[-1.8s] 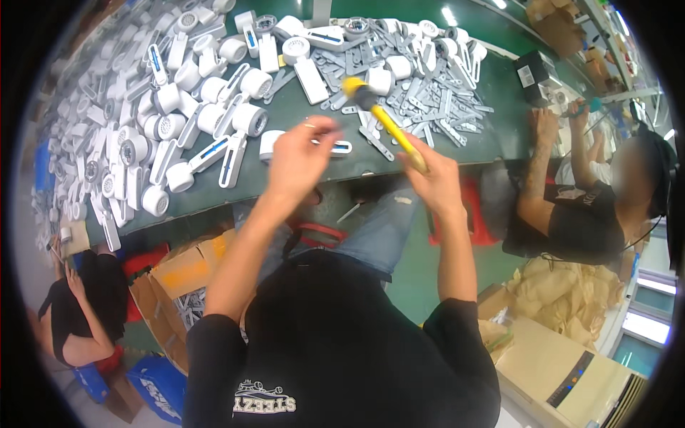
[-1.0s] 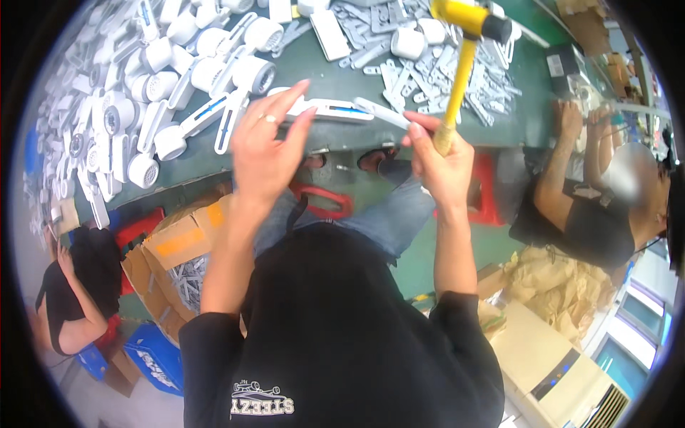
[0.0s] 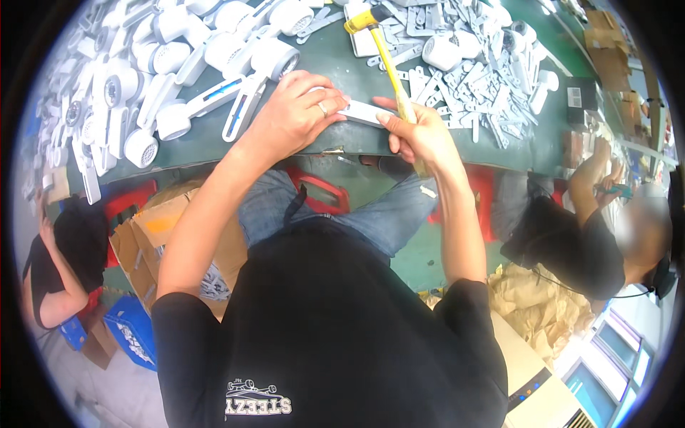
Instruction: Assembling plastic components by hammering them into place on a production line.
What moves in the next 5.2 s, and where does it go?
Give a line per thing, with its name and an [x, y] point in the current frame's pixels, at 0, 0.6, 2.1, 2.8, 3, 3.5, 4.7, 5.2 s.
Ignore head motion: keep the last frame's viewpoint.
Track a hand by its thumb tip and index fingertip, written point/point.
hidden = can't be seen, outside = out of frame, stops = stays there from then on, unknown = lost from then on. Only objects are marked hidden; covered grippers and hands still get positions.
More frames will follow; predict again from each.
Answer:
yellow mallet with black tip: [392, 71] [429, 95] [409, 141] [388, 134] [405, 137] [352, 138] [423, 98] [486, 201]
white handheld fan body: [334, 105] [338, 105] [366, 111] [367, 102] [366, 106] [370, 105] [66, 83] hidden
gray plastic cover strip: [364, 112] [364, 112] [339, 111] [343, 105] [337, 109] [342, 108] hidden hidden
left hand: [336, 117]/[344, 103] [342, 115]/[366, 110] [319, 141]/[329, 113] [325, 122]/[340, 110] [326, 124]/[326, 85] [331, 123]/[313, 63] [65, 84]/[62, 89] [83, 151]/[86, 130]
right hand: [380, 117]/[376, 108] [421, 152]/[424, 126] [412, 205]/[416, 174] [393, 200]/[406, 164] [392, 210]/[405, 168] [374, 197]/[382, 159] [411, 130]/[411, 117] [437, 197]/[442, 182]

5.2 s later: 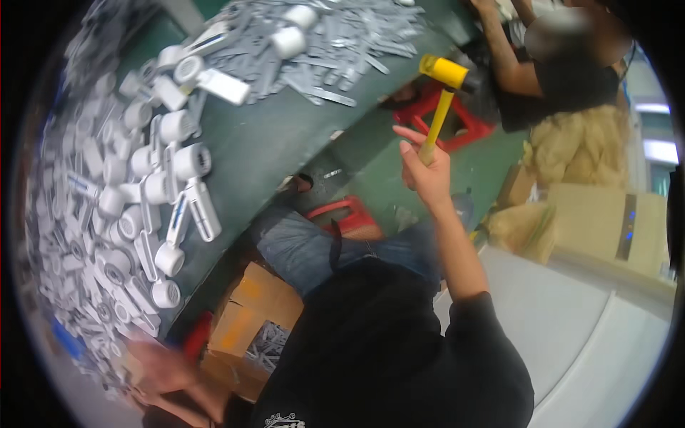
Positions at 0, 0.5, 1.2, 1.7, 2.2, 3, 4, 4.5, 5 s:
yellow mallet with black tip: [439, 112] [417, 177] [404, 223] [445, 171] [418, 144] [458, 103] [427, 68] [291, 77] [279, 87]
gray plastic cover strip: hidden hidden [326, 176] [424, 191] [357, 185] [417, 121] [374, 115] [284, 134] [288, 135]
white handheld fan body: hidden hidden hidden hidden hidden outside [267, 147] [258, 154] [263, 149]
left hand: [132, 327]/[123, 313] [342, 199]/[340, 193] [326, 182]/[323, 176] [426, 187]/[422, 180] [342, 201]/[330, 182] [379, 8]/outside [285, 147]/[291, 120] [278, 153]/[253, 125] [275, 154]/[265, 147]
right hand: [398, 148]/[393, 132] [420, 199]/[421, 203] [416, 238]/[419, 239] [432, 193]/[425, 191] [378, 185]/[370, 174] [433, 126]/[425, 122] [398, 121]/[386, 112] [305, 126]/[299, 123] [302, 129]/[300, 123]

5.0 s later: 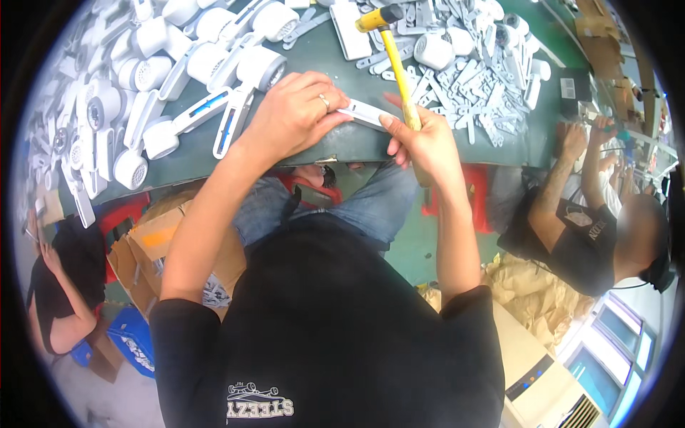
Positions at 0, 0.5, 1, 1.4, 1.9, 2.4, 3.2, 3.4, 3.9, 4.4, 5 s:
yellow mallet with black tip: [396, 66] [409, 76] [427, 156] [446, 144] [409, 129] [386, 127] [379, 130] [521, 112] [564, 106] [504, 125] [368, 106]
gray plastic cover strip: [366, 112] [373, 114] [378, 112] [359, 144] [328, 101] [331, 100] [327, 103] [328, 107] [264, 102] hidden hidden
white handheld fan body: [337, 105] [351, 106] [353, 104] [355, 119] [352, 94] [354, 94] [355, 93] [354, 96] [288, 73] [33, 155] hidden
white handheld fan body: hidden hidden hidden hidden hidden hidden hidden hidden hidden [451, 113] [327, 125]
left hand: [342, 118]/[342, 105] [352, 118]/[373, 108] [353, 113]/[371, 105] [346, 125]/[369, 122] [308, 121]/[320, 102] [307, 121]/[322, 101] [316, 121]/[306, 87] [308, 127]/[314, 102] [247, 130]/[238, 107] [37, 153]/[33, 164] [54, 113]/[50, 105]
right hand: [382, 118]/[380, 108] [383, 115]/[377, 110] [421, 211]/[426, 180] [441, 202]/[439, 170] [410, 199]/[413, 161] [394, 192]/[403, 154] [394, 189]/[401, 153] [495, 146]/[512, 134] [544, 121]/[541, 127] [470, 151]/[475, 142] [370, 155]/[380, 141]

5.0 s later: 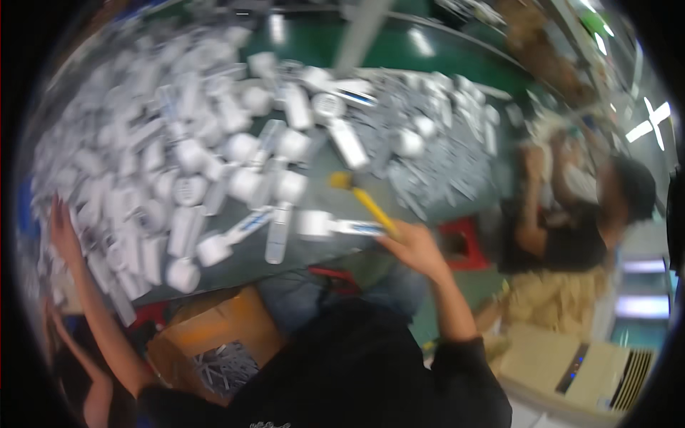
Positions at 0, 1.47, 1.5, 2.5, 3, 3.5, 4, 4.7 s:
yellow mallet with black tip: [367, 203] [369, 185] [366, 187] [386, 190] [420, 215] [407, 234] [429, 221] [397, 218]
white handheld fan body: [339, 226] [333, 228] [331, 229] [348, 224] [353, 218] [356, 217] [370, 219] [364, 198]
gray plastic cover strip: hidden [353, 222] [351, 223] [367, 223] [372, 218] [374, 217] [369, 241] [345, 208]
left hand: [58, 214]/[52, 203] [341, 235]/[340, 206] [341, 235]/[340, 208] [354, 233]/[364, 222] [358, 225]/[368, 216] [359, 223]/[369, 213] [362, 229]/[375, 222] [344, 218]/[329, 184]
right hand: [380, 241]/[382, 228] [371, 226]/[366, 219] [370, 227]/[365, 220] [371, 226]/[365, 219] [433, 252]/[426, 229] [428, 267]/[422, 245] [437, 261]/[429, 239] [419, 263]/[414, 236]

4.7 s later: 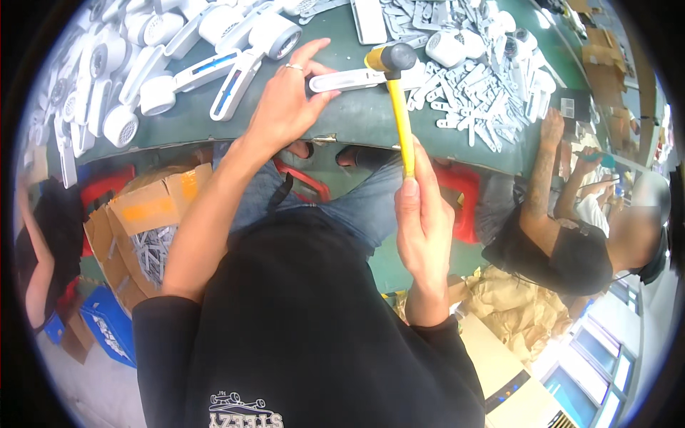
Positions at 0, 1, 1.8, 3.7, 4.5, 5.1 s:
yellow mallet with black tip: [399, 107] [527, 116] [591, 123] [505, 63] [447, 96] [385, 50]
white handheld fan body: [369, 77] [364, 78] [83, 91] hidden hidden hidden
white handheld fan body: hidden hidden [558, 119] [344, 81] [343, 79] [327, 78]
gray plastic cover strip: hidden hidden hidden hidden [377, 118] [362, 90]
left hand: [334, 92]/[330, 44] [317, 97]/[317, 55] [84, 148]/[70, 145] [360, 98]/[378, 70] [332, 121]/[332, 79] [339, 93]/[345, 77]
right hand: [407, 179]/[415, 143] [498, 142]/[516, 134] [541, 128]/[536, 127] [502, 104]/[504, 107] [400, 132]/[394, 126] [381, 98]/[379, 94]

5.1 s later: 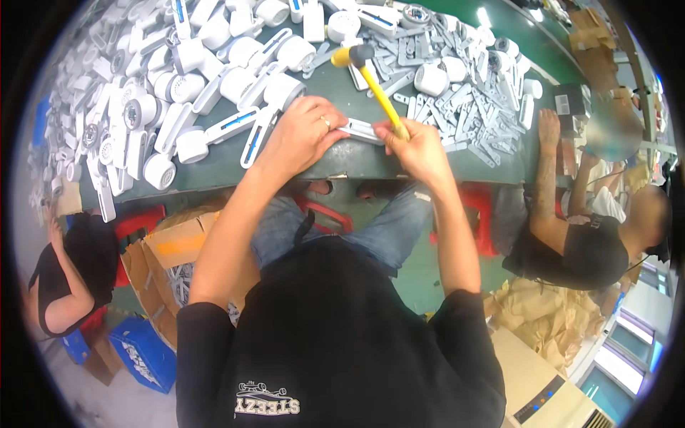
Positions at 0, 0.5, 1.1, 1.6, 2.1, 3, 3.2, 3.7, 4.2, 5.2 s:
yellow mallet with black tip: [376, 90] [401, 101] [425, 160] [404, 159] [451, 162] [382, 146] [369, 150] [481, 133] [578, 133] [388, 119]
white handheld fan body: [330, 124] [339, 127] [347, 125] [348, 125] [363, 139] [358, 122] [356, 121] [356, 125] [334, 97] hidden
gray plastic cover strip: [361, 129] [362, 133] [370, 130] [370, 129] [359, 168] [334, 126] [332, 127] [329, 133] [301, 121] hidden
white handheld fan body: hidden hidden hidden hidden hidden hidden hidden hidden [561, 121] [338, 148]
left hand: [342, 136]/[344, 122] [343, 134]/[354, 122] [348, 134]/[365, 127] [348, 133]/[363, 125] [348, 144]/[367, 149] [328, 140]/[315, 91] [329, 137]/[312, 86] [322, 145]/[317, 107] [266, 156]/[258, 131] [62, 201]/[55, 197]
right hand: [378, 134]/[377, 130] [376, 130]/[373, 132] [423, 208]/[424, 181] [415, 206]/[417, 181] [445, 211]/[442, 187] [389, 210]/[391, 178] [380, 213]/[382, 179] [464, 173]/[485, 153] [534, 127]/[535, 128] [389, 164]/[392, 180]

